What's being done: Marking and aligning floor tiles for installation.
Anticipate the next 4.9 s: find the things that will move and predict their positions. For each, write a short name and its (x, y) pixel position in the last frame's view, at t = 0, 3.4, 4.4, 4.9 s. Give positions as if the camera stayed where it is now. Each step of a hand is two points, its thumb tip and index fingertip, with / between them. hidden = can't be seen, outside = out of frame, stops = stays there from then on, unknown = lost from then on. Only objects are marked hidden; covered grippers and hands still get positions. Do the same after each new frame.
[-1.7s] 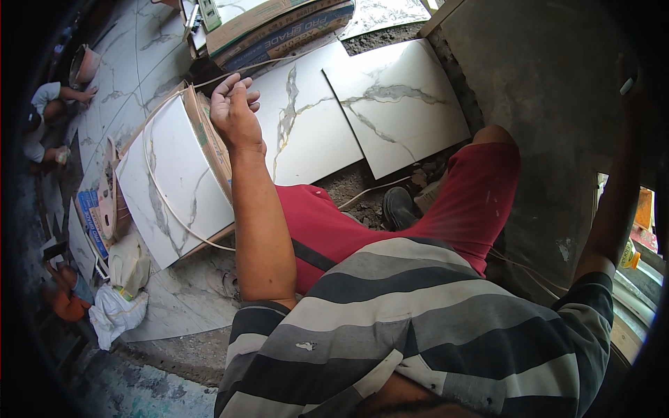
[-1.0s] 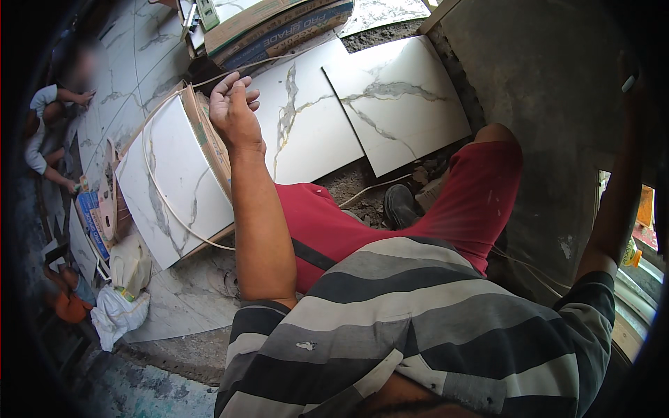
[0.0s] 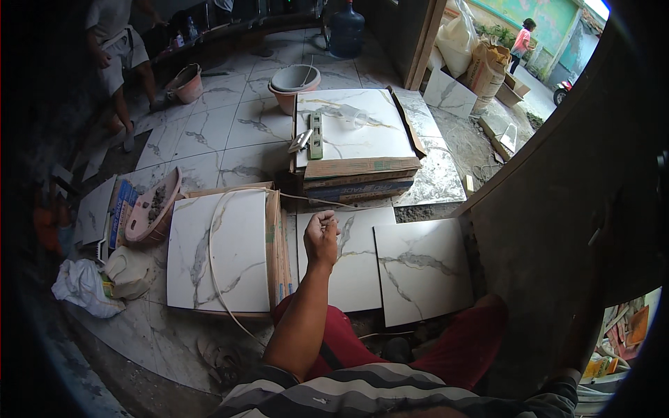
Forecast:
left hand: (333, 219)/(332, 213) (374, 214)/(371, 206) (395, 231)/(391, 226) (395, 243)/(392, 241)

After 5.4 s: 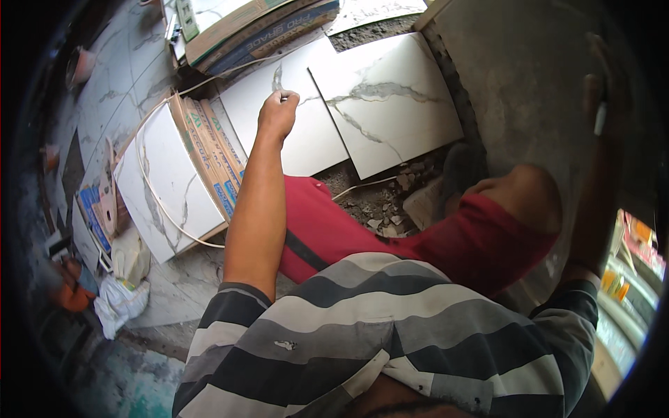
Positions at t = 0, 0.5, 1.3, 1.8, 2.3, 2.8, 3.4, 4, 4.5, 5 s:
white marble-pattern tile: (387, 102) (389, 101) (386, 103) (384, 100) (385, 100) (387, 100) (387, 101) (380, 102) (379, 91) (395, 90)
marker pen: (600, 118) (445, 77) (437, 89) (437, 88) (439, 84) (440, 83) (440, 87) (441, 84) (444, 77) (468, 70)
left hand: (295, 97)/(292, 97) (335, 155)/(333, 164) (346, 162)/(348, 168) (353, 160)/(351, 167) (348, 158)/(348, 168) (353, 154)/(350, 162) (352, 150)/(354, 161) (345, 157)/(351, 162) (337, 145)/(339, 153) (346, 146)/(356, 159)
right hand: (585, 64)/(588, 37) (438, 83)/(433, 87) (440, 95)/(445, 90) (441, 94)/(444, 89) (442, 91)/(447, 87) (444, 89)/(449, 86) (445, 94)/(451, 92) (441, 94)/(444, 96) (442, 86)/(444, 86) (464, 79)/(465, 80)

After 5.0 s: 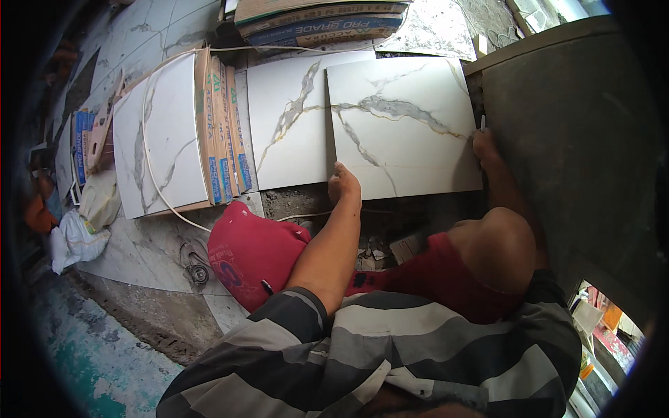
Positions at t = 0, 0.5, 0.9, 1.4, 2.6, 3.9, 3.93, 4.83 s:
white marble-pattern tile: (405, 122) (413, 117) (405, 117) (353, 115) (384, 100) (396, 103) stops
marker pen: (483, 124) (503, 118) (492, 128) (433, 119) (452, 115) (457, 121) stops
left hand: (337, 162)/(343, 178) (341, 161)/(353, 178) (332, 159)/(338, 175) (269, 174)/(278, 183) (319, 135)/(324, 148) (337, 135)/(337, 149) (337, 135)/(337, 149) (340, 141)/(340, 154)
right hand: (476, 132)/(477, 133) (492, 125)/(492, 131) (480, 133)/(478, 134) (425, 126)/(424, 129) (441, 115)/(443, 119) (449, 119)/(457, 123) stops

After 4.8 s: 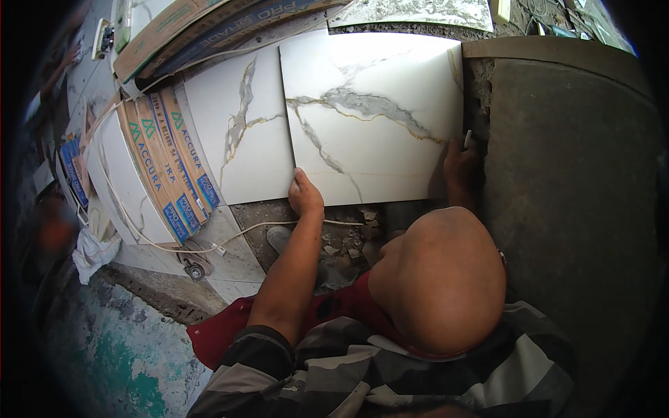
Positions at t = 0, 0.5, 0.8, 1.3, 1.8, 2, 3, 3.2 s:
marker pen: (467, 141) (468, 141) (471, 138) (479, 130) (473, 129) stops
left hand: (296, 169)/(303, 174) (300, 168)/(308, 177) (302, 169)/(309, 178) (297, 170)/(305, 177) (303, 167)/(307, 178) (304, 170)/(298, 182) (314, 174)/(299, 183) (312, 176)/(300, 186)

